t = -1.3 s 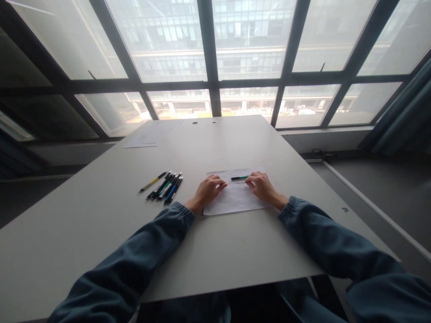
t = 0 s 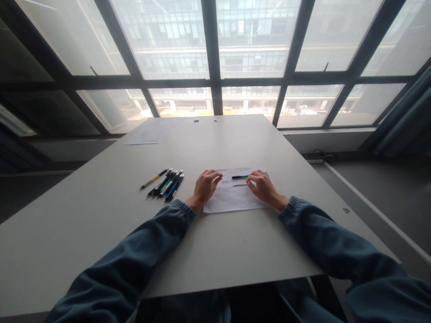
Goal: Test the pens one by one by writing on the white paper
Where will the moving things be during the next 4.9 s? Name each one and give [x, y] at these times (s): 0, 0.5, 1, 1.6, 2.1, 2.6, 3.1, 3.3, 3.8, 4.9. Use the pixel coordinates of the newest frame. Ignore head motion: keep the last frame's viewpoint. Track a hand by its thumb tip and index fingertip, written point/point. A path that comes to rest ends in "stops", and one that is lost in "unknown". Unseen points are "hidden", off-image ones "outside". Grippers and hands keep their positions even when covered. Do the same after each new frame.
left hand: [221, 178]/[223, 178] [219, 181]/[224, 178] [214, 177]/[222, 171] [212, 180]/[218, 173] [212, 180]/[218, 174] [213, 179]/[219, 173] [227, 187]/[227, 184] [225, 186]/[226, 185] [224, 182]/[225, 184] [231, 186]/[232, 185]
right hand: [247, 181]/[247, 185] [247, 181]/[247, 185] [252, 176]/[248, 172] [253, 175]/[257, 175] [253, 176]/[257, 177] [253, 175]/[255, 171] [246, 184]/[245, 183] [247, 185]/[245, 186] [248, 182]/[247, 185] [244, 184]/[241, 187]

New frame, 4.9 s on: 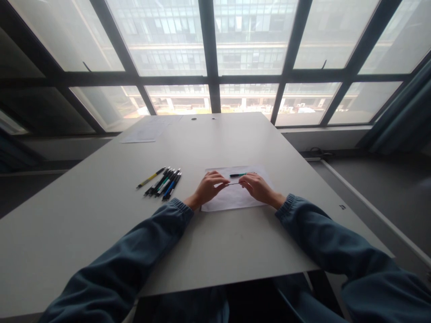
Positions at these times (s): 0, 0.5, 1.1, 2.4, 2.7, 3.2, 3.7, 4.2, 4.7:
left hand: [228, 184]/[230, 184] [229, 184]/[230, 183] [228, 183]/[230, 183] [223, 181]/[223, 174] [222, 180]/[223, 181] [227, 178]/[227, 175] [228, 179]/[228, 178] [230, 183]/[231, 181] [231, 186]/[232, 186]

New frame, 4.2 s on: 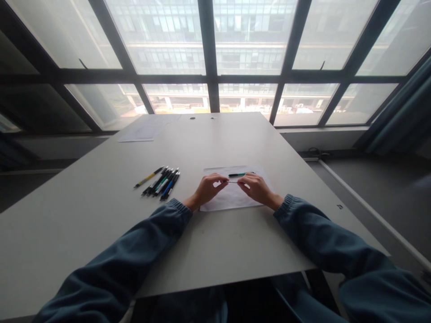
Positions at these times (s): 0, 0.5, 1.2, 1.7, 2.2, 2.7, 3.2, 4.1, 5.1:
green pen with black grip: [241, 174] [241, 174] [241, 174] [241, 177] [243, 181] [251, 170] [252, 177] [256, 176] [256, 177]
thin ink refill: [234, 182] [233, 185] [229, 173] [229, 173] [228, 173] [227, 171] [227, 171] [230, 175] [232, 177]
left hand: [229, 183]/[230, 181] [229, 186]/[230, 186] [222, 175]/[222, 177] [222, 175]/[223, 177] [222, 175]/[223, 177] [220, 174]/[221, 176] [220, 174]/[221, 176] [223, 177]/[224, 178] [224, 178]/[224, 180]
right hand: [239, 183]/[238, 186] [237, 186]/[237, 188] [251, 175]/[247, 168] [242, 183]/[238, 175] [243, 181]/[240, 177] [249, 170]/[246, 165] [246, 174]/[246, 179] [243, 176]/[241, 179] [242, 179]/[242, 182]

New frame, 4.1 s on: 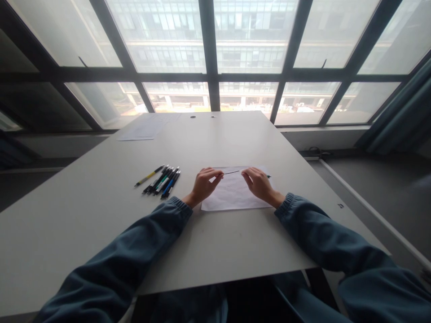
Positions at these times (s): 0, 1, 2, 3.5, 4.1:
green pen with black grip: [257, 175] [256, 175] [256, 177] [243, 179] [239, 180]
left hand: [224, 175]/[224, 177] [224, 176]/[224, 179] [224, 176]/[224, 178] [227, 179]/[227, 182] [229, 180]/[230, 184]
right hand: [243, 174]/[241, 178] [242, 177]/[242, 181] [243, 176]/[243, 180] [237, 182]/[238, 181] [237, 183]/[234, 182]

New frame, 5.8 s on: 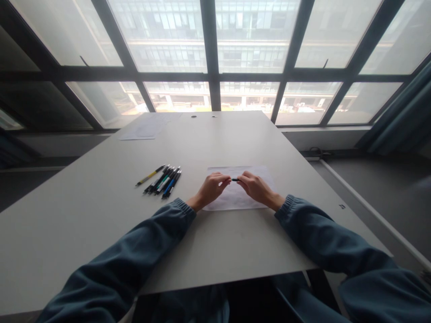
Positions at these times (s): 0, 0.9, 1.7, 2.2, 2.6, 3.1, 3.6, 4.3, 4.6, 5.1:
left hand: [231, 180]/[232, 183] [230, 178]/[230, 176] [230, 179]/[229, 176] [229, 179]/[231, 176] [230, 179]/[230, 175] [228, 176]/[226, 176] [229, 178]/[226, 182] [227, 178]/[224, 187] [229, 180]/[226, 184] [229, 179]/[227, 178]

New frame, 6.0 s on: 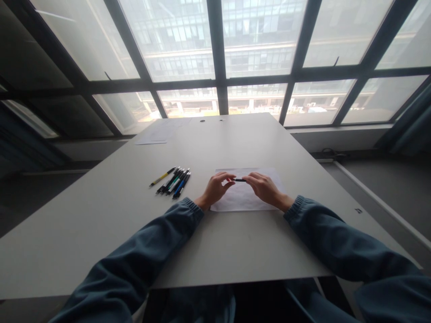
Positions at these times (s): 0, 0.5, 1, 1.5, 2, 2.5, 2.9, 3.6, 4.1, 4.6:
green pen with black grip: [244, 180] [244, 181] [245, 181] [246, 179] [246, 180] [244, 177] [241, 172] [257, 176] [263, 179] [265, 181]
left hand: [236, 183]/[236, 177] [235, 179]/[232, 187] [237, 182]/[236, 182] [235, 180]/[235, 182] [236, 182]/[235, 182] [232, 177]/[233, 181] [228, 173]/[228, 179] [230, 176]/[234, 182] [226, 172]/[230, 179] [228, 178]/[233, 173]
right hand: [248, 182]/[241, 180] [247, 183]/[241, 181] [247, 182]/[241, 180] [247, 181]/[249, 182] [247, 181]/[247, 182] [248, 178]/[248, 177] [254, 170]/[251, 172] [258, 167]/[257, 169] [273, 158]/[268, 176] [265, 162]/[258, 166]

